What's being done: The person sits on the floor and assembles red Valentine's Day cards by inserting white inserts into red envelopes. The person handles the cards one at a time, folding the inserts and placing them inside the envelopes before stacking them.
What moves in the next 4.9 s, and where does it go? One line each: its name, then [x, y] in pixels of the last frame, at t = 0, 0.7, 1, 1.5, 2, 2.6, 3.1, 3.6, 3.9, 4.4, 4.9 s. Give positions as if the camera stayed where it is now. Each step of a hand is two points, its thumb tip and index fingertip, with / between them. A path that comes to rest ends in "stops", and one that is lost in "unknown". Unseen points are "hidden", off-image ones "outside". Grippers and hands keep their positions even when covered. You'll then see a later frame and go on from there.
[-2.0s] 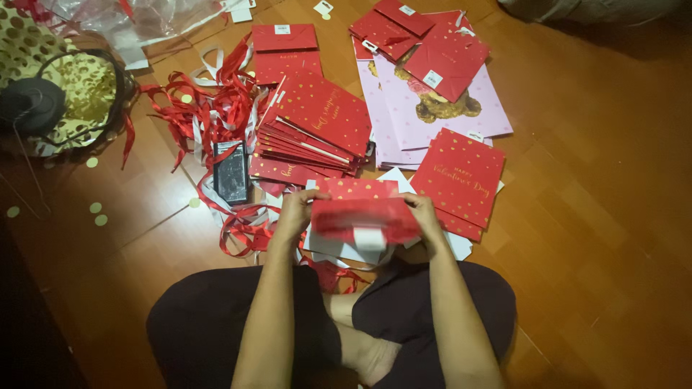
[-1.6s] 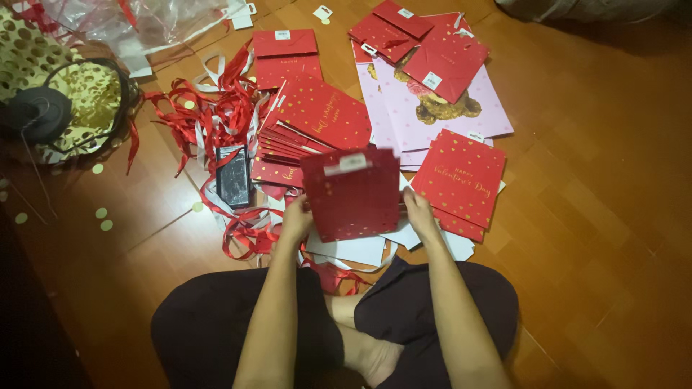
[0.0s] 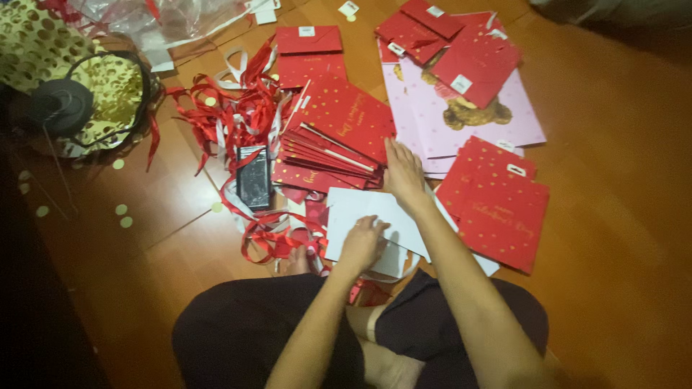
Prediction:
cream 'Packed with Love' gift bag: hidden [354, 139] [362, 175] [357, 186] [359, 186] [360, 186] [357, 182] [360, 184] [365, 181] [391, 209] [395, 229]
left hand: [383, 243]/[387, 224] [365, 207]/[344, 184] [351, 205]/[327, 186] [353, 232]/[357, 210] [356, 235]/[361, 213] [361, 235]/[364, 214] [359, 226]/[362, 212] [371, 227]/[366, 219] [366, 215]/[365, 208] [405, 263]/[407, 254] [382, 243]/[395, 230]
right hand: [390, 172]/[389, 142] [400, 175]/[397, 159] [417, 207]/[414, 195] [402, 216]/[398, 213] [410, 212]/[400, 213] [409, 212]/[398, 214] [421, 210]/[412, 209] [411, 213]/[422, 201] [379, 234]/[381, 215] [378, 224]/[379, 208] [363, 262]/[363, 252]

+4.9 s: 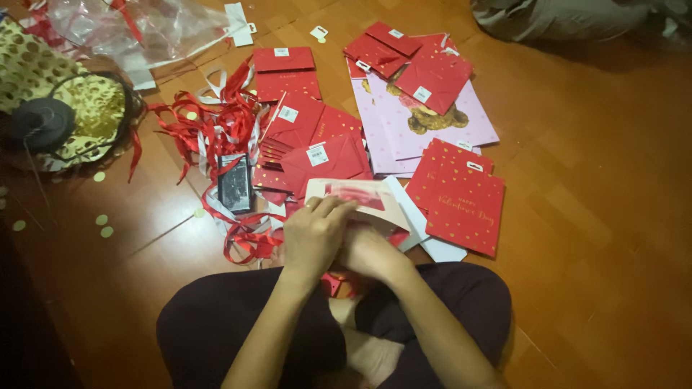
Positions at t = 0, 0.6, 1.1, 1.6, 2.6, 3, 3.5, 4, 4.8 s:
cream 'Packed with Love' gift bag: [360, 207] [346, 216] [350, 220] [351, 221] [322, 215] [331, 218] [333, 218] [341, 224] [333, 214]
white cardboard insert: [409, 209] [409, 209] [397, 194] [398, 201] [329, 213] [330, 219] hidden hidden hidden
left hand: [346, 215]/[355, 201] [327, 210]/[335, 201] [329, 210]/[337, 196] [329, 211]/[336, 197] [310, 206]/[299, 185] [305, 226]/[308, 195] [304, 233]/[306, 193] [307, 232]/[311, 197] [310, 208]/[303, 185]
right hand: [336, 243]/[336, 235] [396, 219]/[418, 198] [410, 219]/[423, 195] [411, 206]/[422, 205] [371, 225]/[366, 216] [350, 201]/[354, 203] [342, 198]/[340, 193] [334, 226]/[331, 209] [402, 255]/[458, 202]

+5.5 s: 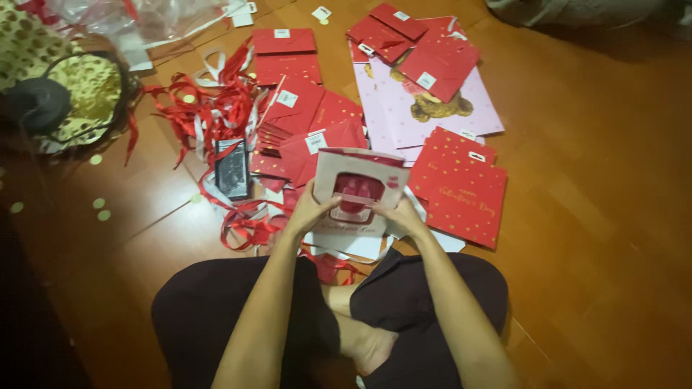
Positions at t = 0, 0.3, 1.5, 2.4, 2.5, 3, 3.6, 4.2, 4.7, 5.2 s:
cream 'Packed with Love' gift bag: [359, 191] [354, 204] [470, 179] stops
red gold-dotted Valentine's gift bag: [314, 149] [314, 149] [333, 170] [351, 172] [375, 191] [384, 194] [356, 186] [352, 193] [353, 205] [343, 204]
white cardboard insert: [414, 205] [414, 205] [414, 205] [414, 205] [414, 205] [414, 205] [414, 205] [401, 200] [405, 209] [423, 152]
left hand: [339, 200]/[325, 179] [330, 208]/[320, 199] [335, 228]/[336, 193] [365, 210]/[366, 207] [380, 236]/[381, 222] [389, 248]/[400, 232] [319, 186]/[318, 183] [322, 185]/[309, 159] [313, 194]/[315, 165] [320, 194]/[321, 170]
right hand: [373, 208]/[378, 190] [381, 210]/[387, 200] [414, 196]/[418, 181] [367, 219]/[366, 209] [365, 223]/[364, 214] [378, 219]/[376, 211] [432, 191]/[429, 186] [404, 213]/[415, 195] [408, 208]/[418, 199] [423, 189]/[426, 176]

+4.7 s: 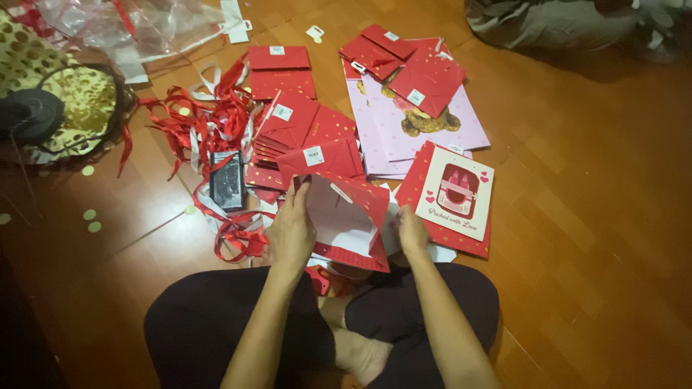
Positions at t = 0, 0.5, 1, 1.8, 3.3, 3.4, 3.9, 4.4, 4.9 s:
red gold-dotted Valentine's gift bag: [344, 221] [342, 219] [361, 213] [376, 215] [342, 208] [342, 217] [337, 212] [340, 210] [412, 171]
red gold-dotted Valentine's gift bag: [319, 162] [319, 162] [319, 162] [319, 162] [319, 162] [319, 162] [319, 162] [319, 162] [327, 189]
white cardboard insert: [391, 224] [407, 171] [356, 217] hidden hidden hidden hidden hidden hidden
left hand: [302, 210]/[304, 182] [309, 211]/[310, 187] [313, 226]/[325, 197] [316, 235]/[327, 201] [334, 230]/[285, 173] [331, 232]/[287, 175] [319, 223]/[305, 205] [314, 211]/[312, 211] [318, 218]/[313, 206]
right hand: [394, 223]/[404, 214] [409, 205]/[412, 193] [403, 214]/[404, 215] [365, 195]/[369, 195] [362, 242]/[396, 193] [367, 240]/[386, 191] [358, 222]/[360, 212] [365, 215]/[375, 210] [446, 198]/[453, 192]

